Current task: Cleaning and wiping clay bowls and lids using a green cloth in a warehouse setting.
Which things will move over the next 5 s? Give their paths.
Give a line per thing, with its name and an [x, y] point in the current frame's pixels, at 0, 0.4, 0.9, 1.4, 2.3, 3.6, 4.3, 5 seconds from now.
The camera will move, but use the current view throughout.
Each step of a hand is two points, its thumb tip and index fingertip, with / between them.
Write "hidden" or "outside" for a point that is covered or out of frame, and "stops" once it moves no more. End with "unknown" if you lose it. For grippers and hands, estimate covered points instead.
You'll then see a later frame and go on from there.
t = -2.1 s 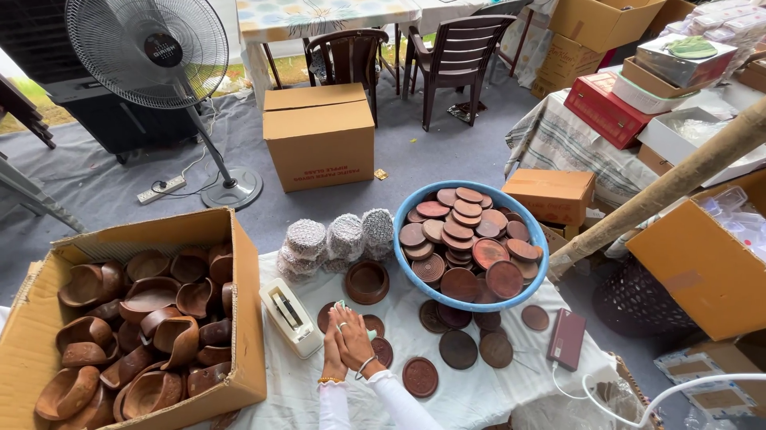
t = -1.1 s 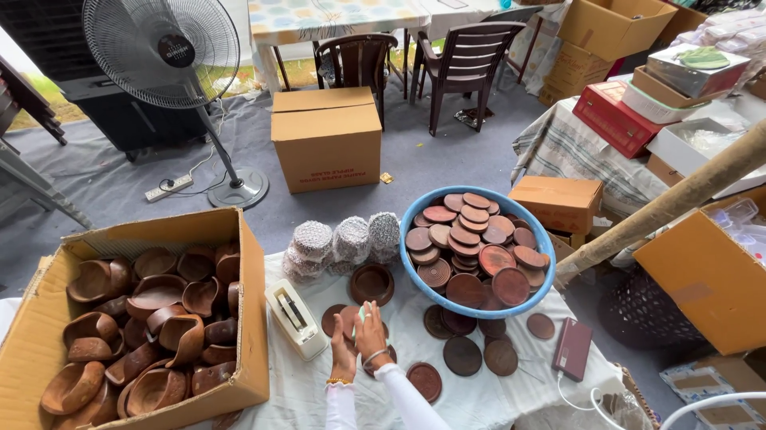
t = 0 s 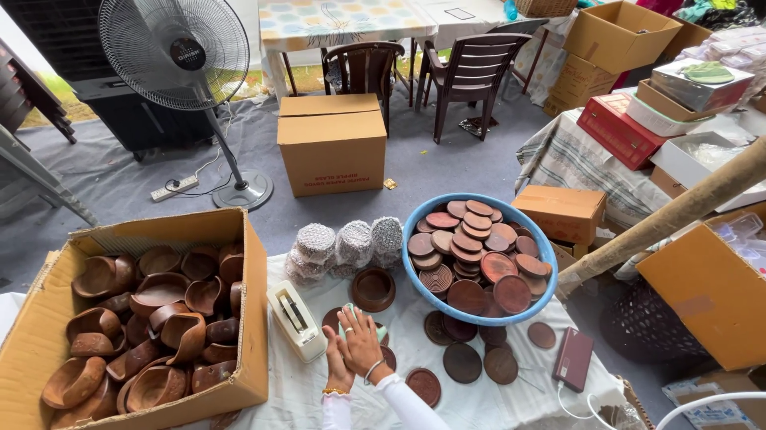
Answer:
round brown clay lid: [345, 340] [352, 335] [344, 348] [346, 328] [362, 338] [354, 344] [363, 335] [353, 342]
green cloth: [352, 315] [364, 319] [346, 315] [355, 330] [366, 329] [358, 330] [375, 343] [353, 331]
left hand: [323, 328]/[345, 315] [321, 329]/[349, 313] [307, 333]/[336, 311] [313, 330]/[339, 312] [374, 354]/[374, 333] [368, 341]/[362, 327] [367, 340]/[362, 326] [357, 340]/[357, 336]
right hand: [338, 337]/[342, 310] [359, 311]/[360, 314] [334, 335]/[331, 312] [356, 316]/[355, 312] [370, 304]/[359, 314] [339, 335]/[332, 338] [383, 315]/[372, 323] [353, 318]/[354, 322]

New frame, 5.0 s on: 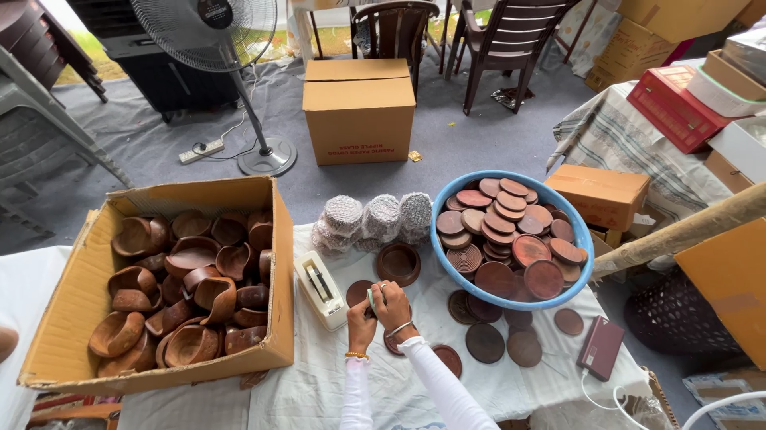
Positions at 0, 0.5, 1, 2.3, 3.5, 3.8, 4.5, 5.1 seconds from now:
round brown clay lid: [371, 309] [376, 299] [374, 309] [374, 295] [376, 308] [387, 297] [381, 299] [371, 309]
green cloth: [372, 299] [387, 310] [375, 297] [382, 302] [378, 300] [399, 304] [388, 307] [375, 297]
left hand: [375, 308]/[374, 303] [381, 301]/[376, 290] [378, 302]/[379, 296] [377, 299]/[376, 289] [379, 309]/[381, 301] [391, 302]/[389, 289] [381, 307]/[379, 296] [373, 314]/[375, 302]
right hand: [372, 287]/[373, 290] [403, 281]/[384, 290] [367, 294]/[367, 290] [393, 282]/[386, 287] [375, 298]/[373, 296] [410, 279]/[398, 287] [393, 285]/[384, 289] [370, 300]/[367, 293]

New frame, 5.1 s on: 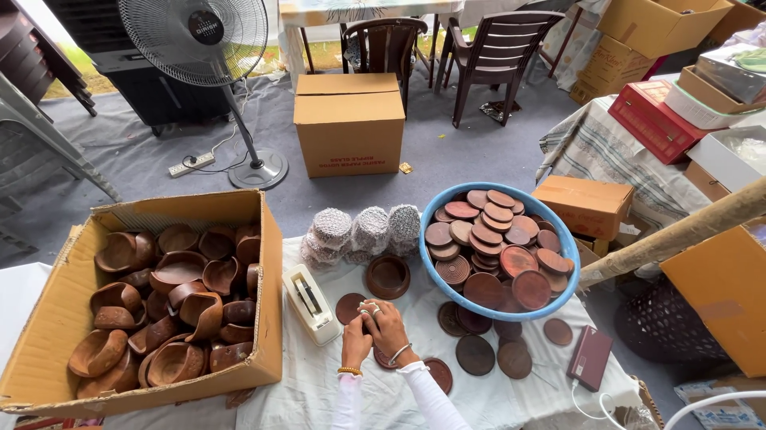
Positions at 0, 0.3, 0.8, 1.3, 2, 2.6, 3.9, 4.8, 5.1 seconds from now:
round brown clay lid: [366, 322] [373, 312] [371, 322] [380, 316] [381, 322] [371, 323] [370, 307] [366, 311] [370, 318]
green cloth: [370, 311] [381, 323] [380, 323] [387, 329] [389, 332] [380, 317] [380, 327] [391, 319] [377, 298]
left hand: [368, 328]/[370, 315] [376, 320]/[373, 312] [378, 328]/[375, 317] [380, 326]/[379, 311] [381, 333]/[386, 312] [370, 324]/[374, 308] [369, 309]/[364, 300] [350, 313]/[355, 304] [365, 313]/[371, 302]
right hand: [365, 314]/[362, 307] [386, 297]/[378, 299] [383, 306]/[383, 301] [397, 304]/[390, 314] [396, 302]/[389, 315] [370, 310]/[370, 306] [392, 302]/[386, 306] [384, 304]/[393, 293] [373, 311]/[375, 297]

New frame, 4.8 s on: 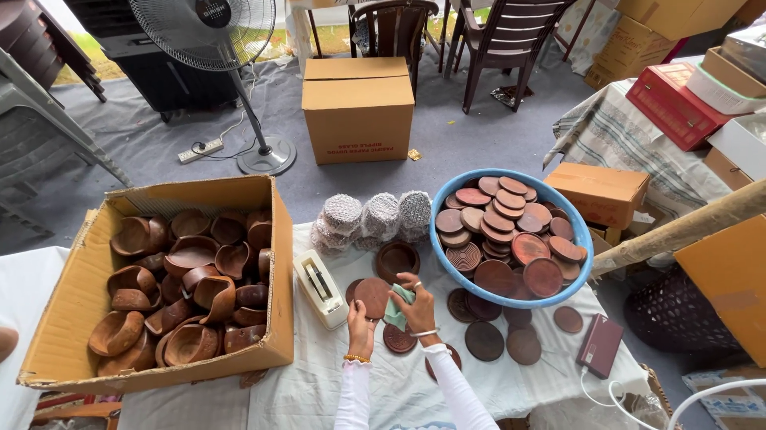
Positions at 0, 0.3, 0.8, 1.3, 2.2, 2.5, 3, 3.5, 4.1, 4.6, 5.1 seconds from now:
round brown clay lid: [372, 297] [377, 305] [380, 309] [372, 305] [378, 303] [379, 310] [373, 315] [377, 309] [385, 309] [377, 321] [378, 317]
green cloth: [397, 306] [384, 285] [390, 292] [384, 314] [379, 315] [384, 300] [373, 305] [400, 284] [369, 300] [378, 301] [383, 299]
left hand: [357, 300]/[361, 291] [371, 300]/[378, 289] [370, 305]/[378, 299] [357, 302]/[367, 300] [358, 304]/[369, 297] [366, 304]/[376, 298] [349, 307]/[371, 298] [366, 304]/[372, 298] [360, 306]/[374, 299] [367, 309]/[377, 300] [376, 310]/[378, 297]
right hand: [391, 291]/[400, 280] [379, 298]/[381, 284] [384, 303]/[385, 278] [395, 322]/[371, 300] [376, 320]/[369, 303] [384, 296]/[382, 280] [374, 309]/[372, 285] [396, 286]/[403, 267] [366, 325]/[357, 306] [382, 311]/[377, 291] [379, 313]/[375, 295]

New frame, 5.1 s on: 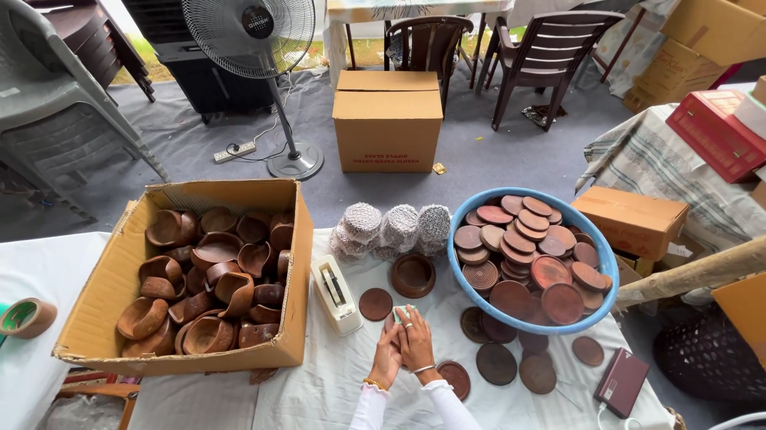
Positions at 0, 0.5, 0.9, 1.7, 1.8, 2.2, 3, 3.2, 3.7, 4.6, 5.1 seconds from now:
green cloth: [402, 314] [401, 319] [397, 309] [398, 313] [404, 318] [404, 325] [400, 333] [397, 327] [405, 317] [402, 320] [393, 329]
right hand: [397, 329]/[395, 310] [397, 330]/[396, 310] [389, 325]/[390, 302] [390, 329]/[391, 306] [394, 332]/[400, 308] [398, 342]/[394, 319] [395, 348]/[395, 324] [396, 348]/[390, 325] [397, 343]/[393, 319] [395, 347]/[394, 321] [391, 355]/[386, 329]

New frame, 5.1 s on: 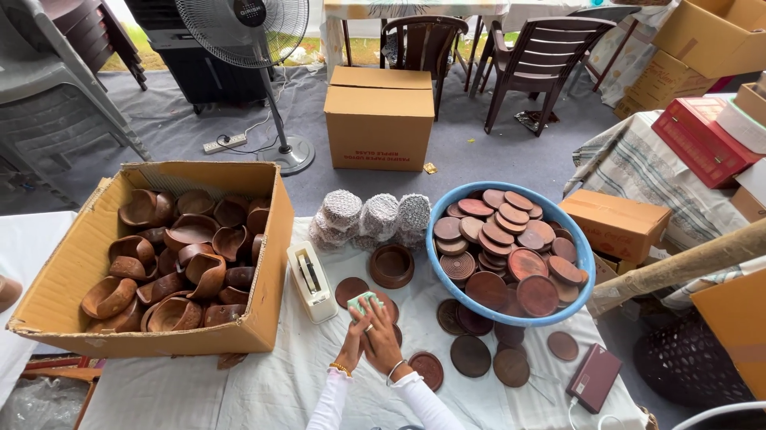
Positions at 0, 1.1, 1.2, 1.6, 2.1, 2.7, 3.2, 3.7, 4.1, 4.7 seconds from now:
green cloth: [361, 305] [378, 307] [366, 308] [373, 311] [361, 315] [372, 307] [374, 303] [369, 304] [366, 318] [375, 315]
left hand: [365, 311]/[369, 301] [339, 307]/[365, 296] [344, 308]/[368, 299] [353, 308]/[374, 303] [362, 312]/[368, 305] [375, 317]/[379, 313] [366, 314]/[375, 310] [359, 314]/[372, 309] [345, 314]/[361, 304] [355, 313]/[356, 298]
right hand: [358, 330]/[354, 304] [364, 323]/[373, 294] [360, 330]/[362, 301] [367, 327]/[371, 301] [362, 336]/[357, 312] [367, 326]/[360, 307] [366, 323]/[361, 303] [364, 324]/[357, 305] [362, 334]/[363, 309] [364, 329]/[373, 300]

